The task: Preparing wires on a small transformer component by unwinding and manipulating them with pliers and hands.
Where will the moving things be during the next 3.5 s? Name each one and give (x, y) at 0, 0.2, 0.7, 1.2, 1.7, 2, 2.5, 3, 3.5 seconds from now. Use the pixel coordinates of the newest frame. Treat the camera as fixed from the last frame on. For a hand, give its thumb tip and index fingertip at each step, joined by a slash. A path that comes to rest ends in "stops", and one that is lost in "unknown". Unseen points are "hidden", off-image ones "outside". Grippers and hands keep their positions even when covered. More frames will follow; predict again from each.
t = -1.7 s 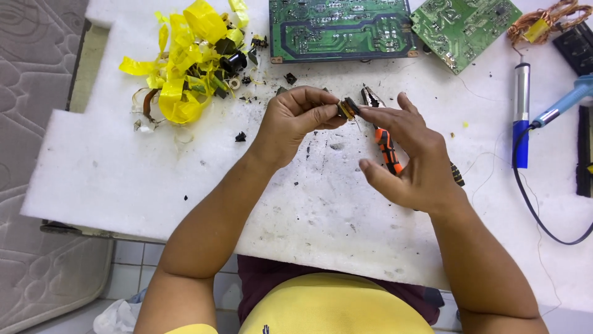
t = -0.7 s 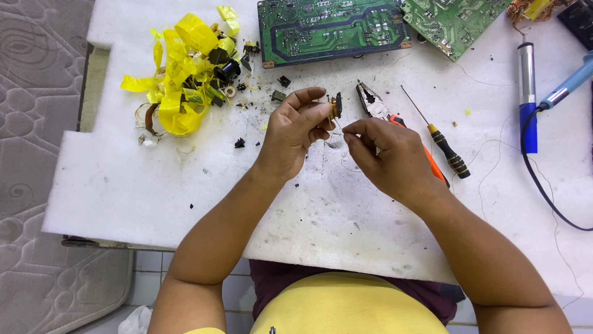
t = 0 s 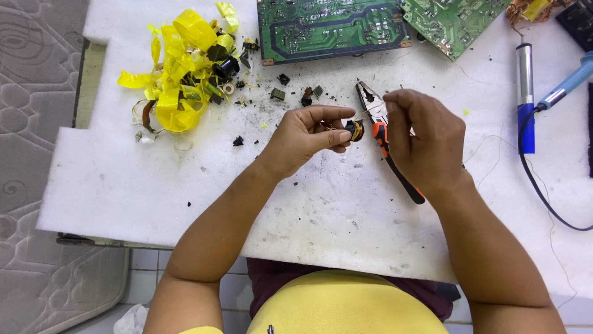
small black transformer with copper windings: (354, 130) (350, 124) (327, 92) (351, 116) (355, 121) (350, 120) (336, 98) (356, 139) (322, 88)
left hand: (349, 136)/(352, 115) (345, 133)/(349, 110) (321, 106)/(322, 81) (341, 118)/(346, 85) (353, 140)/(349, 113) (355, 131)/(352, 110) (326, 103)/(333, 93) (345, 139)/(355, 121) (317, 102)/(314, 80)
right hand: (397, 99)/(387, 95) (400, 104)/(390, 100) (386, 132)/(381, 101) (360, 130)/(361, 126) (365, 121)/(361, 119) (362, 118)/(360, 113) (357, 122)/(356, 120) (401, 86)/(397, 84) (376, 146)/(372, 143)

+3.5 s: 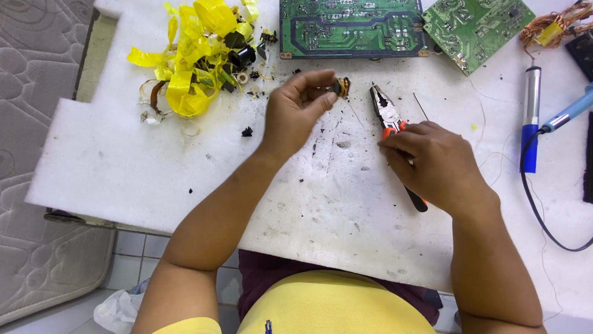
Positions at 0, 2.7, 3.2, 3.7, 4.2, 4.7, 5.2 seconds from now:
small black transformer with copper windings: (341, 87) (333, 81) (326, 72) (349, 92) (363, 109) (358, 120) (334, 84)
left hand: (334, 101)/(334, 78) (316, 80)/(325, 65) (311, 76)/(315, 61) (342, 105)/(345, 78) (355, 114)/(361, 90) (357, 130)/(365, 103) (322, 84)/(330, 74)

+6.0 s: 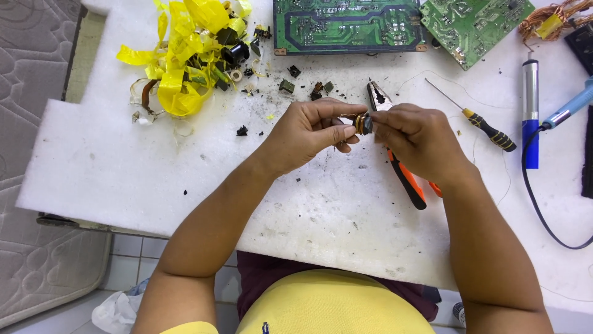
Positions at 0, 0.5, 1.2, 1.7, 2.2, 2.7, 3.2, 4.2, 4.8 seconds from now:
small black transformer with copper windings: (363, 123) (350, 111) (364, 124) (339, 88) (351, 112) (348, 100) (360, 124) (356, 116) (333, 86)
left hand: (352, 130)/(364, 107) (343, 118)/(351, 102) (351, 129)/(362, 110) (329, 97)/(333, 79) (341, 121)/(351, 101) (339, 110)/(347, 87) (346, 128)/(356, 105) (358, 124)/(360, 104) (337, 93)/(332, 70)
right hand: (375, 128)/(372, 120) (380, 115)/(377, 113) (374, 133)/(366, 125) (365, 133)/(364, 134) (425, 85)/(436, 63) (358, 135)/(354, 135) (430, 81)/(422, 77) (373, 121)/(369, 116) (388, 114)/(382, 110)

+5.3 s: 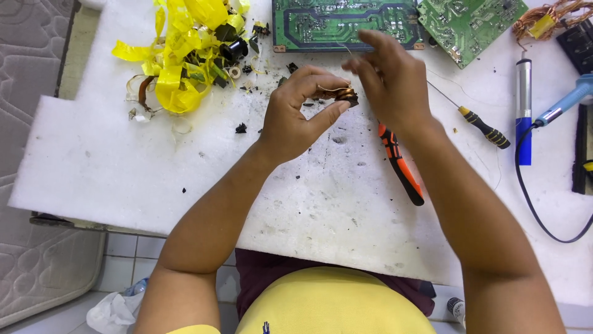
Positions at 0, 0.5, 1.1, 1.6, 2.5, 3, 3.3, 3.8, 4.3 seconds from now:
small black transformer with copper windings: (347, 96) (332, 97) (337, 105) (323, 81) (341, 94) (347, 101) (349, 103) (355, 110) (345, 106)
left hand: (347, 104)/(347, 85) (337, 105)/(339, 85) (343, 113)/(345, 96) (330, 89)/(320, 69) (343, 98)/(340, 79) (349, 109)/(346, 81) (351, 115)/(336, 67) (360, 127)/(323, 52) (353, 113)/(330, 64)
right hand: (357, 61)/(364, 35) (430, 42)/(421, 42) (417, 85)/(412, 86) outside (343, 108)/(357, 84) (371, 99)/(367, 99) (371, 101)/(367, 98) (365, 101)/(366, 97) (357, 115)/(357, 94)

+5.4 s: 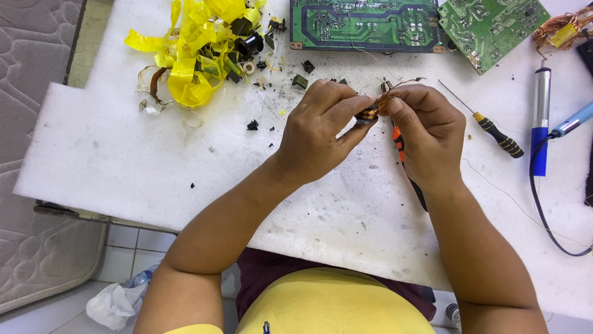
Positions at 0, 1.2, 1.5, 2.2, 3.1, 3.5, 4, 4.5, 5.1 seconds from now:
small black transformer with copper windings: (368, 114) (366, 115) (360, 114) (363, 110) (347, 95) (358, 104) (357, 101) (355, 92) (363, 99)
left hand: (370, 117)/(371, 101) (364, 111)/(373, 103) (360, 110)/(363, 100) (361, 113)/(365, 100) (354, 97)/(351, 81) (358, 111)/(356, 94) (365, 118)/(356, 91) (362, 108)/(353, 83) (369, 116)/(361, 89)
right hand: (390, 101)/(387, 99) (372, 113)/(375, 112) (371, 113)/(374, 115) (383, 114)/(385, 115) (381, 129)/(384, 130) (436, 96)/(435, 98) (450, 90)/(445, 91) (408, 115)/(427, 73) (383, 108)/(381, 102)

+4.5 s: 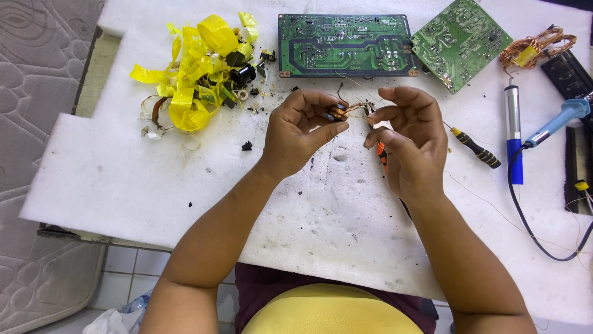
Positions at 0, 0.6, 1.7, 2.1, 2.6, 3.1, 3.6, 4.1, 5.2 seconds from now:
small black transformer with copper windings: (337, 112) (344, 119) (348, 132) (337, 120) (349, 137) (370, 163) (362, 146) (352, 123) (321, 106)
left hand: (344, 127)/(334, 105) (350, 133)/(342, 110) (353, 136)/(355, 123) (336, 119)/(340, 112) (355, 141)/(358, 128) (368, 177)/(384, 149) (359, 156)/(366, 136) (347, 130)/(343, 117) (317, 94)/(316, 89)
right hand: (383, 131)/(398, 94) (364, 126)/(362, 121) (372, 153)/(373, 137) (347, 175)/(342, 174) (411, 157)/(392, 168) (442, 134)/(421, 140) (442, 144)/(420, 151) (436, 162)/(417, 177) (432, 158)/(416, 175)

